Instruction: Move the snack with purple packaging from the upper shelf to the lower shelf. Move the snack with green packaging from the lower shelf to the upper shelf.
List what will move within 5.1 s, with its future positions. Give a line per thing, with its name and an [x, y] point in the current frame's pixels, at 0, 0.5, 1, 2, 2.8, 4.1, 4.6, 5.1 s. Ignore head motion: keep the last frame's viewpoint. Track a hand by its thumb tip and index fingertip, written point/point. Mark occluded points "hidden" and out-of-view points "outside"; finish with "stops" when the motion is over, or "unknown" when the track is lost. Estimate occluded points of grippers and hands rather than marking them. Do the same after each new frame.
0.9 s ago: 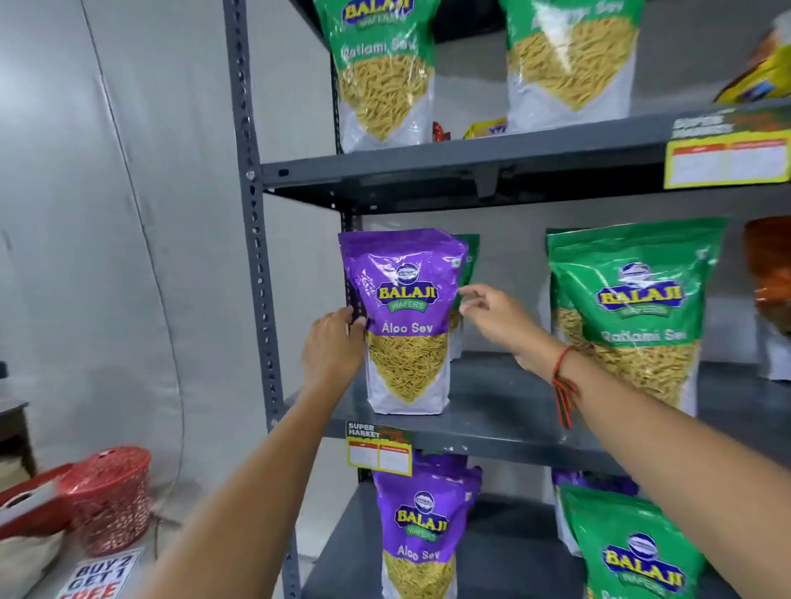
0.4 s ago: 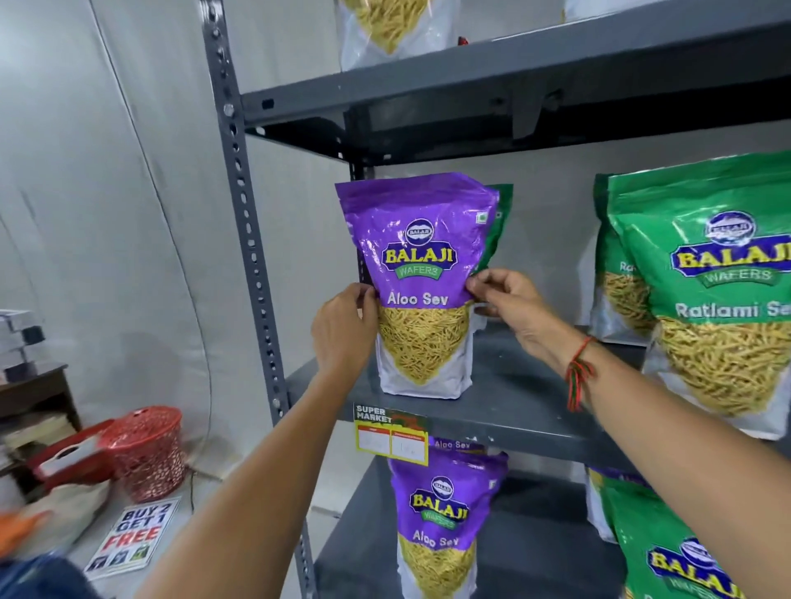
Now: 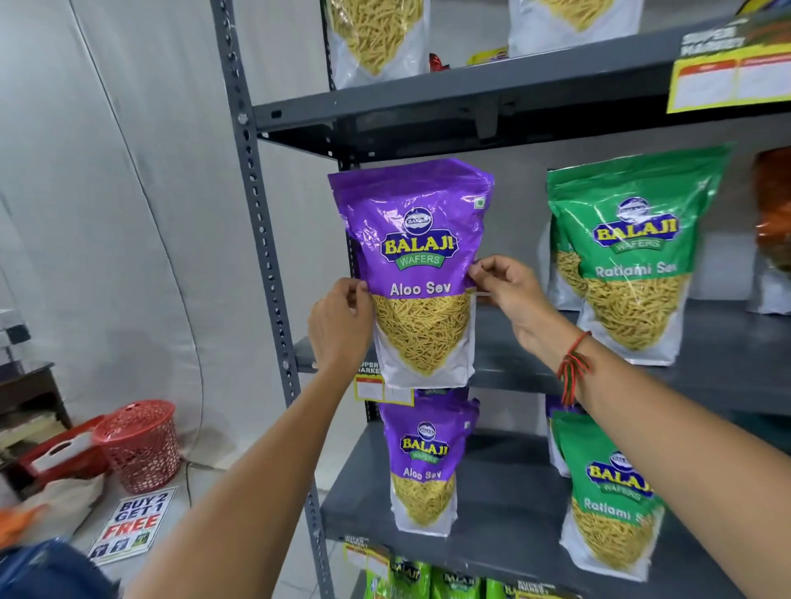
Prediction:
purple Aloo Sev snack pouch: [419, 274] [475, 432] [499, 482] stops
green Ratlami Sev snack pouch: [614, 497] [614, 497] [614, 497] [614, 497] [616, 488] [476, 238] [450, 267] [450, 265]
left hand: [359, 281]/[362, 287] [406, 431]/[409, 436] [451, 487]/[454, 496] [540, 526]/[542, 526] [567, 489]/[570, 489] [418, 253]/[427, 258] [401, 272]/[413, 281] [445, 340]/[420, 320]
right hand: [470, 268]/[472, 273] [538, 424]/[541, 430] [539, 470]/[534, 470] [636, 545]/[627, 532] [675, 505]/[664, 509] [533, 245]/[532, 243] [502, 270]/[500, 266] [462, 339]/[480, 290]

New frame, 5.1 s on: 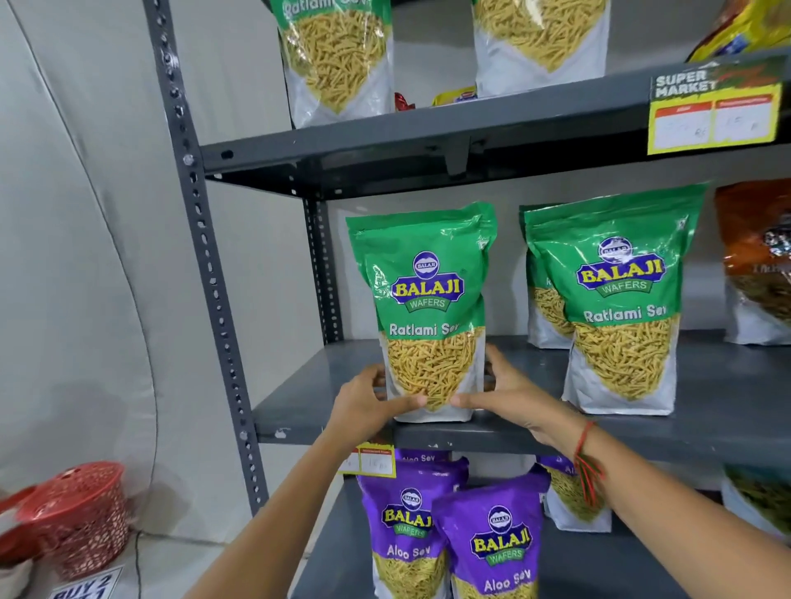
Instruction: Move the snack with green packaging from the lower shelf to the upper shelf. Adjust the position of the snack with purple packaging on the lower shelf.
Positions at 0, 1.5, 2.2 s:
purple Aloo Sev snack pouch: [499, 556] [499, 556] [521, 559]
green Ratlami Sev snack pouch: [428, 314] [386, 311] [386, 311]
left hand: [428, 401]/[398, 375] outside outside
right hand: [447, 399]/[463, 340] [547, 593]/[551, 558] outside

